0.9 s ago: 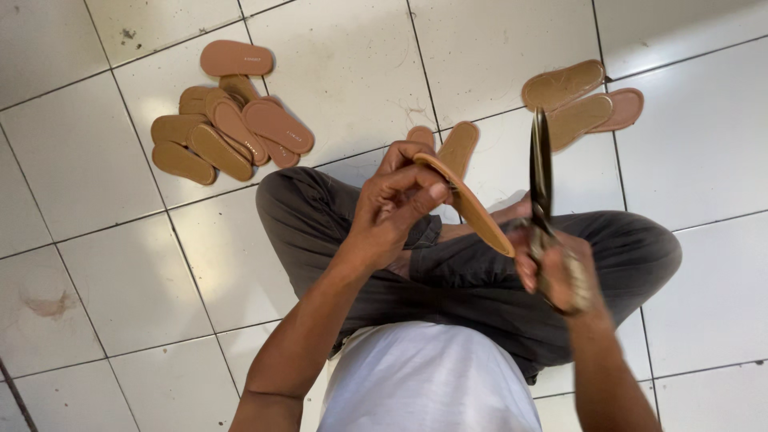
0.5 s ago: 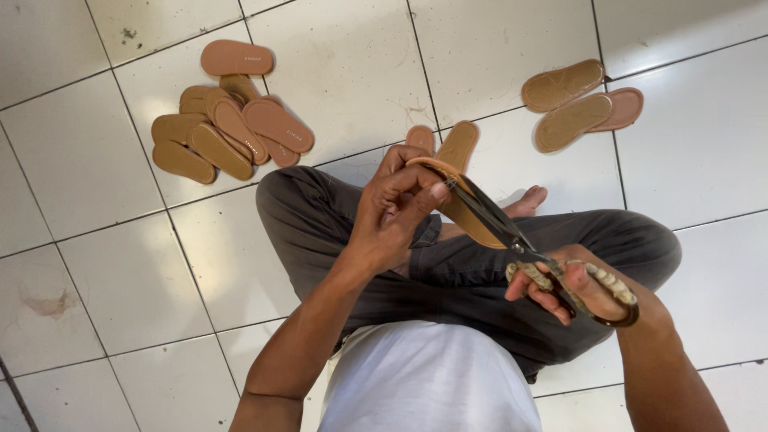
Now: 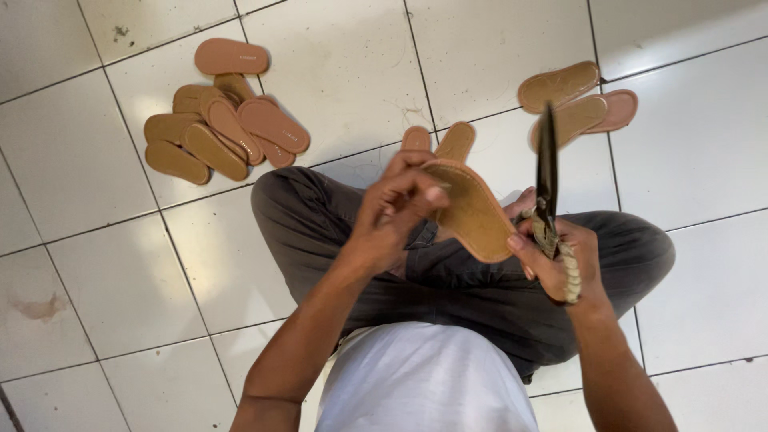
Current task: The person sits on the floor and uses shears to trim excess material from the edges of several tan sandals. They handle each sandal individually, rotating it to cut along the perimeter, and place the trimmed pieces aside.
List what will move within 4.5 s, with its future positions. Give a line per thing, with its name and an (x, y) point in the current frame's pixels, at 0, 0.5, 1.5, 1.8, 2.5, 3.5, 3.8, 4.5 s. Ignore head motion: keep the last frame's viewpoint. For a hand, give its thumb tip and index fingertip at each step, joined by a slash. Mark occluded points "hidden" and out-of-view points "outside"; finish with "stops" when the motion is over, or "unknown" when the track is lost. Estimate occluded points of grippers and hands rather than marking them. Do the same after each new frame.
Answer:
large shears with wrapped handles: (546, 222) (608, 193) (588, 218) (489, 247) (512, 179) (522, 163) (523, 192) (528, 170)
tan sandal sole: (470, 211) (509, 174) (464, 140) (434, 116) (468, 191) (189, 149) stops
pink sandal sole: (415, 143) (415, 143) (415, 143) (415, 143) (415, 143) (415, 143) (386, 142) (441, 206)
left hand: (436, 197)/(438, 205) (378, 154)/(380, 132) (437, 187)/(442, 194) (422, 173)/(429, 177) (412, 170)/(406, 146) (346, 134)/(334, 115) (412, 162)/(405, 141) (439, 187)/(439, 165)
right hand: (515, 239)/(519, 235) (553, 220)/(555, 224) (572, 240)/(549, 232) (549, 272)/(480, 299) (491, 218)/(497, 212) (504, 195)/(516, 203) (504, 219)/(513, 222) (512, 192)/(518, 175)

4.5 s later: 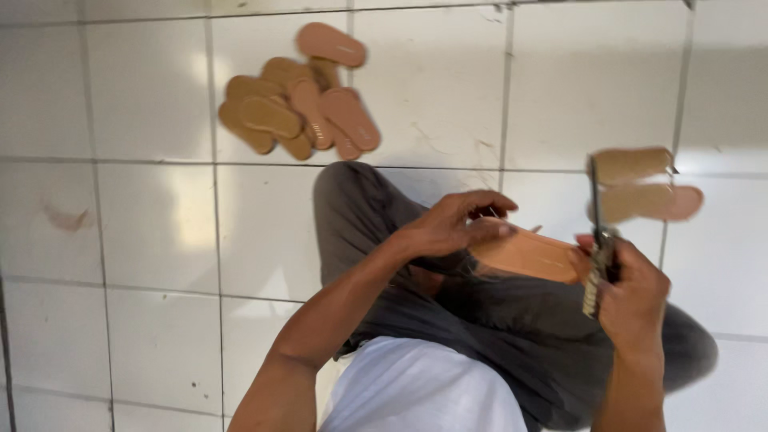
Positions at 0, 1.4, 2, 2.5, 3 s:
large shears with wrapped handles: (598, 240) (634, 255) outside (712, 285) (568, 306)
pink sandal sole: (528, 254) (555, 258) (610, 192) (605, 190) (595, 205)
tan sandal sole with pink face: hidden (501, 242) (545, 201) (532, 219) (517, 254)
left hand: (508, 231)/(511, 209) (364, 43)/(369, 36) (529, 137)/(561, 134) (544, 160)/(560, 181) (535, 175)/(553, 190)
right hand: (575, 255)/(584, 241) (596, 255)/(606, 253) (688, 229)/(688, 221) (652, 301)/(668, 278) (648, 353)/(533, 349)

